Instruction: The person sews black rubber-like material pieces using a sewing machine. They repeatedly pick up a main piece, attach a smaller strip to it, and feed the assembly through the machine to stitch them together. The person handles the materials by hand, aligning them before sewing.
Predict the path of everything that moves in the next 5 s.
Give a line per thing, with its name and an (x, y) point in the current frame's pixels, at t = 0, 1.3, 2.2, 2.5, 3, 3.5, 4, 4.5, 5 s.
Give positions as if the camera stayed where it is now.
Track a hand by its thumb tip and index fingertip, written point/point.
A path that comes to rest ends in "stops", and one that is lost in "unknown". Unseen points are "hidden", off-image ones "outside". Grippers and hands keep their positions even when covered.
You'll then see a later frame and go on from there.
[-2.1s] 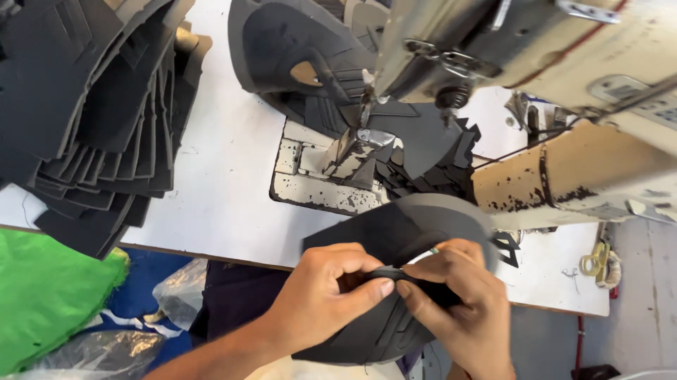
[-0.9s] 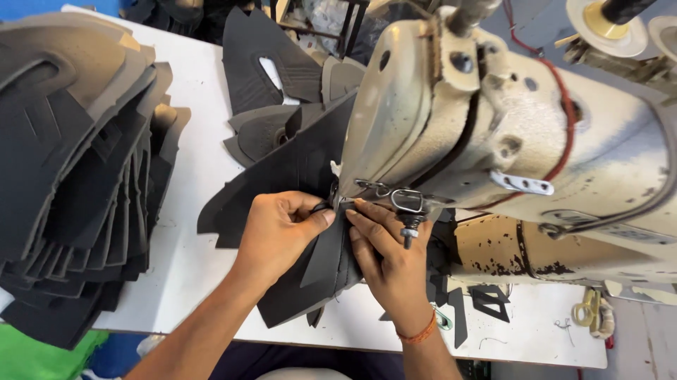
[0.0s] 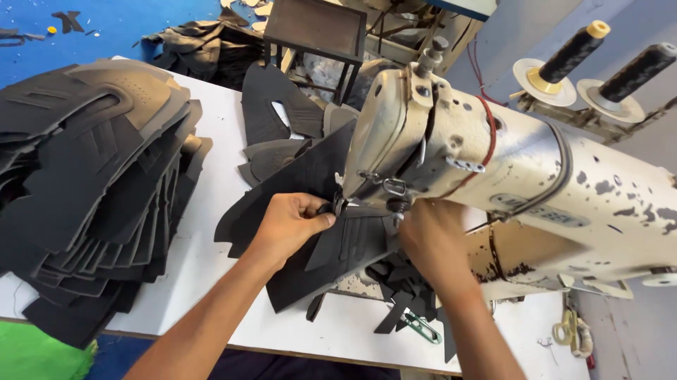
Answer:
black shoe upper piece: (323, 222) (327, 238) (329, 239) (326, 240) (328, 233) (312, 223) (312, 211) (313, 187) (313, 179)
small black strip: (327, 241) (319, 238) (321, 238) (320, 236) (322, 224) (317, 205) (321, 192) (297, 193) (302, 179)
left hand: (332, 218)/(331, 213) (322, 215)/(318, 211) (327, 217)/(326, 212) (325, 224)/(326, 221) (324, 227)/(325, 216) (324, 207)/(327, 196) (326, 207)/(325, 189) (325, 210)/(323, 210) (323, 196)/(323, 193)
right hand: (406, 223)/(413, 213) (429, 194)/(426, 199) (324, 256)/(340, 241) (331, 252)/(343, 237) (341, 250)/(350, 225) (341, 230)/(351, 211) (346, 229)/(357, 221) (344, 253)/(353, 227) (338, 239)/(349, 212)

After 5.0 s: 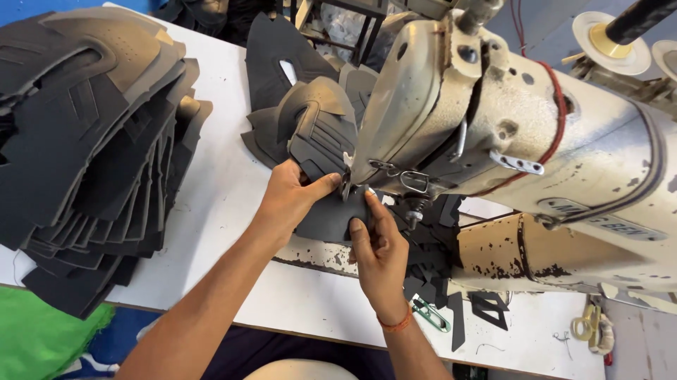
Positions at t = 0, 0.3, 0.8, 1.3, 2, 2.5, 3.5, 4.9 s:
black shoe upper piece: (326, 158) (286, 199) (344, 259) (315, 249) (320, 233) (321, 229) (289, 188) (300, 136)
small black strip: (313, 158) (322, 170) (338, 188) (328, 191) (328, 182) (322, 183) hidden hidden
left hand: (337, 176)/(337, 173) (333, 246)/(334, 262) (343, 209)/(333, 198) (336, 208)/(325, 202) (343, 208)/(324, 187) (336, 197)/(327, 177) (348, 244)/(340, 242) (336, 174)/(320, 193)
right hand: (353, 223)/(365, 195) (387, 216)/(392, 204) (359, 231)/(363, 207) (360, 236)/(358, 214) (364, 232)/(365, 214) (358, 234)/(353, 223) (354, 217)/(357, 206) (544, 250)/(562, 252)

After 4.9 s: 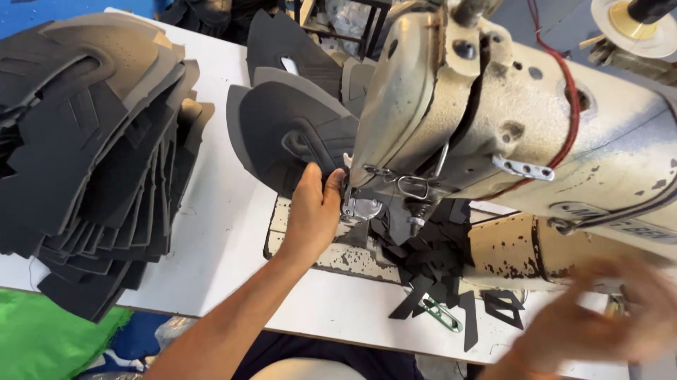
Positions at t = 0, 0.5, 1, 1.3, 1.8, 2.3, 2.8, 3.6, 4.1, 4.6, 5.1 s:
black shoe upper piece: (301, 137) (304, 149) (315, 124) (312, 143) stops
black shoe upper piece: (69, 121) (69, 121) (69, 121) (69, 121) (18, 55) (328, 284) (346, 289) (348, 334) (352, 334) (343, 332) (340, 330)
small black strip: hidden hidden hidden hidden hidden hidden (428, 282) (330, 348) (335, 366) outside outside
left hand: (341, 174)/(325, 194) (341, 181)/(333, 197) (284, 153)/(279, 126) (191, 153)/(181, 139) (45, 145)/(42, 155) (274, 330)/(268, 311) (299, 344)/(296, 330) (327, 357)/(334, 336) (329, 347)/(330, 330) (333, 374)/(341, 352) (331, 376)/(337, 357)
right hand: (567, 254)/(587, 257) (598, 291)/(616, 299) (443, 348)/(440, 324) (393, 352)/(390, 329) (323, 329)/(324, 307) (343, 349)/(340, 318) (429, 280)/(443, 275) (349, 356)/(362, 324) (360, 356)/(361, 333) (367, 365)/(369, 349) (361, 368)/(368, 350)

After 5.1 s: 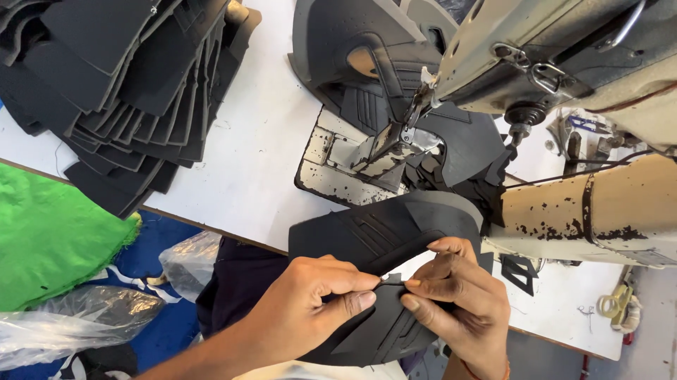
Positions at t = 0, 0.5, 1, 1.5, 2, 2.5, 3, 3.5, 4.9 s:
black shoe upper piece: (381, 264) (377, 271) (393, 282) (395, 278) (399, 280) (393, 184) (368, 101) (371, 106) (378, 155)
small black strip: (360, 319) (361, 317) (379, 323) (376, 320) (376, 323) (391, 172) (392, 171) (392, 171) (390, 164)
left hand: (373, 303)/(379, 287) (381, 289)/(385, 282) (383, 292)/(391, 289) (397, 294)/(398, 285) (402, 292)/(401, 284) (406, 143)/(402, 145) (402, 130)/(400, 138) (399, 141)/(400, 137) (402, 131)/(398, 123)
right hand: (402, 302)/(413, 285) (415, 282)/(418, 252) (434, 296)/(430, 269) (412, 301)/(420, 286) (419, 303)/(423, 286) (425, 175)/(428, 145) (424, 162)/(422, 133) (428, 166)/(426, 137) (472, 103)/(472, 103)

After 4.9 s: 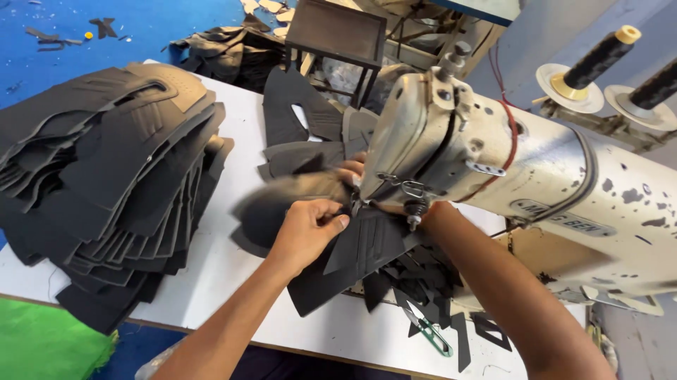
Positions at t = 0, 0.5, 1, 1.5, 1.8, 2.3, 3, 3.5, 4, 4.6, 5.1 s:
black shoe upper piece: (333, 237) (352, 245) (349, 246) (350, 239) (349, 239) (343, 230) (330, 223) (343, 191) (344, 190) (341, 193) (322, 260)
small black strip: (343, 245) (342, 248) (341, 245) (344, 237) (342, 237) (341, 218) (340, 203) (329, 185) (332, 182) (336, 183) (337, 201)
left hand: (347, 218)/(345, 211) (347, 222)/(343, 216) (348, 223)/(349, 215) (350, 222)/(343, 221) (348, 224)/(344, 219) (343, 224)/(350, 201) (345, 213)/(347, 202) (346, 203)/(337, 197) (348, 199)/(339, 193) (340, 179)/(334, 182) (374, 343)/(373, 344)
right hand: (394, 192)/(396, 191) (422, 227)/(419, 227) (351, 253)/(369, 237) (352, 251)/(367, 231) (353, 249)/(367, 228) (360, 245)/(368, 221) (363, 229)/(368, 219) (354, 249)/(368, 222) (352, 243)/(366, 218) (352, 245)/(368, 219) (363, 242)/(372, 218)

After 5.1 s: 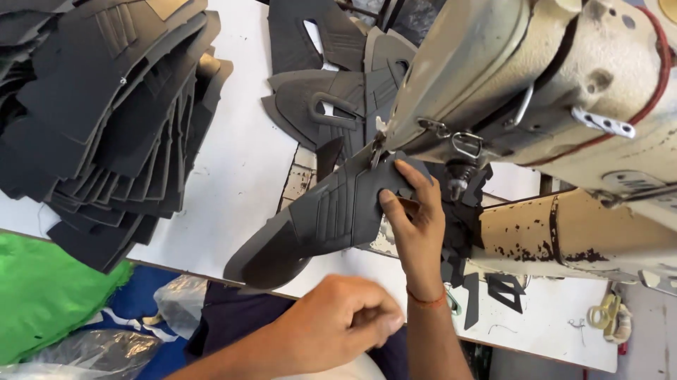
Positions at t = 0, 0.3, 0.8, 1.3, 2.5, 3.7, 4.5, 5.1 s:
black shoe upper piece: (333, 211) (341, 218) (335, 201) (340, 199) (307, 147) (333, 92) (319, 99) (324, 99)
small black strip: (355, 142) (355, 157) (354, 141) (347, 151) hidden hidden hidden hidden
left hand: (391, 312)/(388, 311) (364, 163)/(349, 150) (366, 153)/(366, 151) (355, 166)/(343, 147) (364, 196)/(365, 179) (366, 157)/(362, 172) (365, 141)/(368, 138) (354, 154)/(353, 156)
right hand: (384, 193)/(397, 165) (380, 198)/(393, 169) (371, 201)/(388, 168) (376, 200)/(375, 191) (376, 185)/(381, 175) (371, 196)/(380, 180) (572, 247)/(617, 265) (625, 273)/(644, 284)

